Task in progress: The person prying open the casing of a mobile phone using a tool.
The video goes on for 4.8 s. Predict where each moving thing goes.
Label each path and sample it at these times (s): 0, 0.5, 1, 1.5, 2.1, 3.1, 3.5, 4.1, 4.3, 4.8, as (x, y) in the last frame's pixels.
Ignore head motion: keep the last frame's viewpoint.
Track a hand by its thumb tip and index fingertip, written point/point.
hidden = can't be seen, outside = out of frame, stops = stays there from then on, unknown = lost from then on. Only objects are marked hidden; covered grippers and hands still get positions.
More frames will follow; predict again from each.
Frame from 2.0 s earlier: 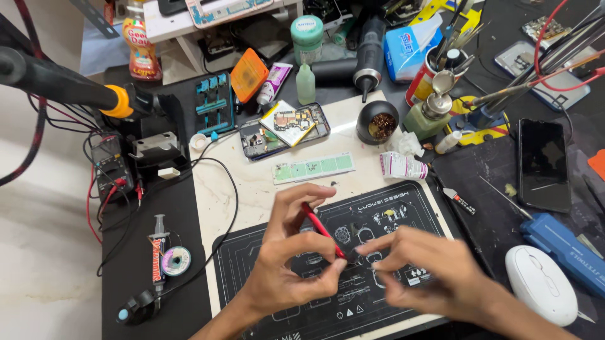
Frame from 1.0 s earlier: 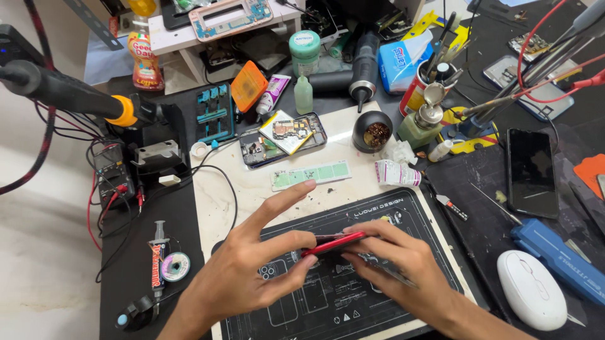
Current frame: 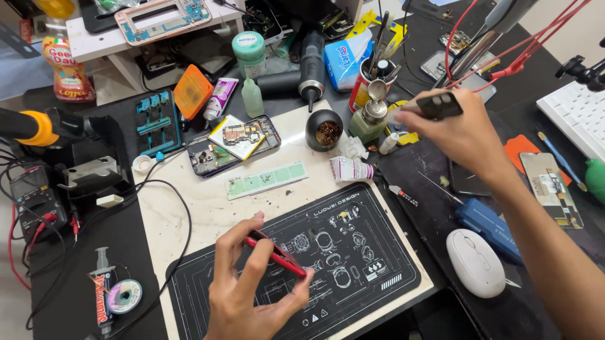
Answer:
red mobile phone: (279, 256) (285, 261) (285, 268) (291, 271) (294, 277) stops
flat black-handled metal pry tool: (430, 108) (401, 79) (410, 108) (393, 316) (381, 323) (377, 324) (383, 323) (383, 323) (380, 323) (382, 319)
left hand: (306, 276)/(277, 243) (314, 284)/(294, 258) (320, 293)/(293, 267) (327, 295)/(302, 287) (327, 290)/(309, 286) (334, 290)/(316, 286) (333, 287)/(309, 284) (334, 289)/(314, 285) stops
right hand: (399, 117)/(399, 110) (384, 96)/(396, 96) (379, 122)/(386, 113) (349, 310)/(356, 298) (349, 314)/(348, 298) (354, 316)/(357, 306) (358, 309)/(362, 305) (356, 317)/(355, 301) (355, 317)/(355, 303) (353, 310)/(353, 299)

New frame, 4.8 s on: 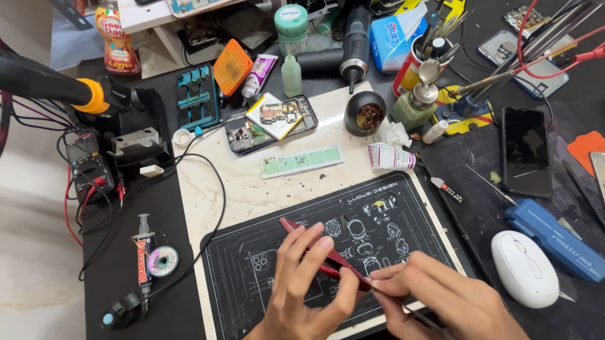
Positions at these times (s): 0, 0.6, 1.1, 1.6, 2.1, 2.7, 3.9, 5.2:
red mobile phone: (330, 260) (326, 258) (327, 257) (318, 252) (314, 249) (307, 245) (292, 244) (283, 245)
flat black-handled metal pry tool: (416, 314) (423, 310) (403, 318) (401, 314) (405, 309) (394, 305) (367, 298) (449, 64)
left hand: (361, 280)/(349, 273) (359, 281)/(345, 273) (358, 280)/(347, 270) (350, 275)/(333, 259) (346, 277)/(333, 264) (337, 269)/(322, 252) (323, 277)/(296, 248) (322, 275)/(294, 258)
right hand: (385, 302)/(387, 291) (390, 300)/(372, 272) (387, 315)/(383, 296) (376, 294)/(382, 291) (372, 292)/(378, 284) (363, 285)/(367, 277) (340, 289)/(344, 279) (434, 85)/(449, 89)

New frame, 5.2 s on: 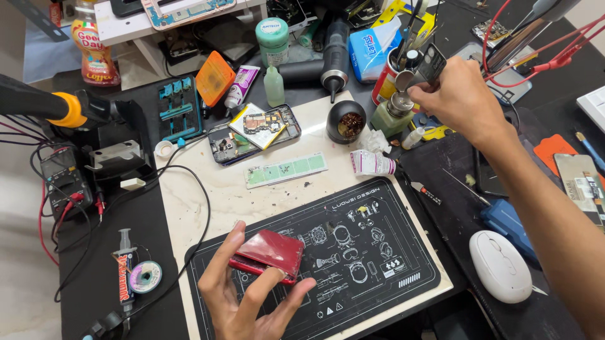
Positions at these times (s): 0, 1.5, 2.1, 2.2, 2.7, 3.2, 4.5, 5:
red mobile phone: (270, 255) (274, 260) (274, 261) (275, 260) (274, 263) (272, 261) (248, 271) (244, 275)
flat black-handled metal pry tool: (425, 72) (353, 314) (342, 317) (343, 317) (345, 315) (359, 311) (325, 321) (326, 313)
left hand: (310, 283)/(281, 268) (274, 301)/(284, 278) (272, 301)/(286, 277) (271, 303)/(286, 280) (275, 304)/(288, 285) (272, 303)/(281, 283) (244, 307)/(230, 298) (244, 313)/(233, 303)
right hand: (413, 92)/(427, 96) (320, 302)/(326, 290) (316, 305)/(326, 296) (317, 306)/(327, 295) (317, 301)/(327, 292) (331, 301)/(340, 292) (302, 320)/(289, 301) (288, 312)/(280, 298)

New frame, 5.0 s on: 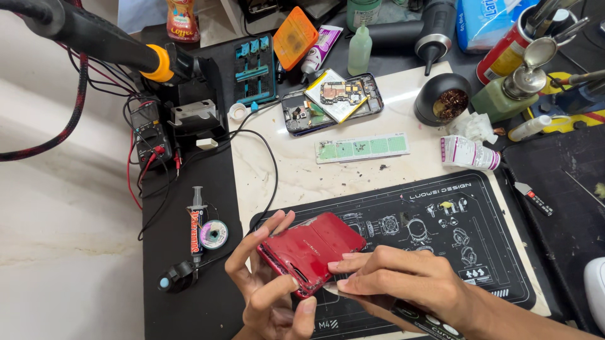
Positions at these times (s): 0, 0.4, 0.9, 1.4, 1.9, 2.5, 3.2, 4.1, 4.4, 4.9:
red mobile phone: (310, 250) (310, 251) (316, 251) (312, 245) (313, 246) (312, 246) (311, 229) (312, 222) stops
flat black-handled metal pry tool: (397, 309) (375, 320) (380, 323) (384, 307) (379, 314) (377, 312) outside (569, 42) (537, 185) (411, 294)
left hand: (307, 288)/(298, 277) (310, 287)/(298, 278) (334, 286)/(317, 280) (321, 279)/(298, 264) (319, 275)/(311, 269) (318, 272)/(310, 267) (315, 244)/(299, 235) (321, 230)/(301, 222) (324, 231)/(302, 226) (327, 237)/(309, 229)
right hand: (352, 297)/(347, 282) (367, 317)/(354, 292) (357, 306)/(357, 284) (361, 295)/(361, 277) (352, 299)/(356, 282) (350, 293)/(357, 279) (577, 61)/(579, 62) (534, 73)/(547, 58) (456, 176)/(457, 160) (364, 267)/(367, 253)

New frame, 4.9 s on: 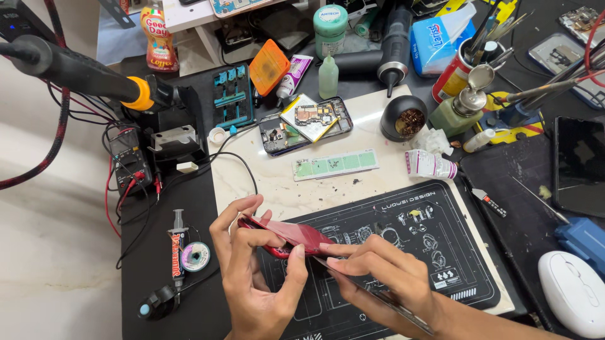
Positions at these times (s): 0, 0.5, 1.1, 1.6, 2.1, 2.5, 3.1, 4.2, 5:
flat black-handled metal pry tool: (378, 297) (368, 297) (354, 304) (363, 305) (356, 298) (366, 300) (363, 302) (365, 300) (374, 303)
right hand: (336, 275)/(336, 261) (330, 271)/(332, 261) (323, 275)/(325, 260) (333, 276)/(340, 271) (328, 271)/(332, 259) (336, 276)/(343, 268) (332, 275)/(336, 265) (336, 274)/(342, 267) (336, 280)/(341, 265)

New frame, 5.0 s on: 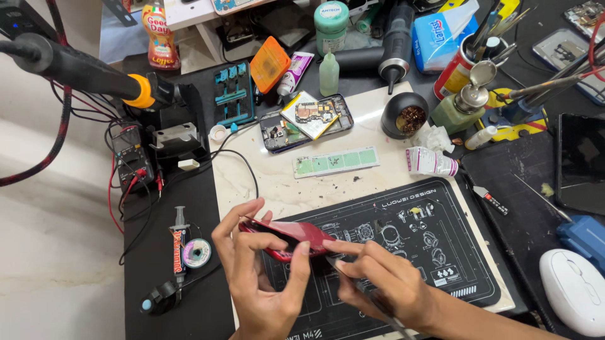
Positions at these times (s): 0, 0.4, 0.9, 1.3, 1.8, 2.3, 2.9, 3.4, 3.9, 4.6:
flat black-handled metal pry tool: (376, 302) (532, 114) (505, 63) (503, 63) (446, 169) (379, 294) (378, 301) (377, 301) (378, 304) (388, 301)
left hand: (304, 247)/(284, 245) (290, 236)/(286, 229) (301, 246)/(288, 238) (299, 246)/(283, 243) (307, 244)/(291, 243) (310, 249)/(295, 249) stops
right hand: (339, 279)/(344, 264) (488, 117)/(491, 104) (483, 88)/(495, 82) (481, 90)/(491, 84) (385, 247)/(381, 228) (343, 272)/(347, 259) (342, 273)/(351, 265) (340, 272)/(348, 263) (343, 273)/(352, 265) (347, 270)/(355, 261)

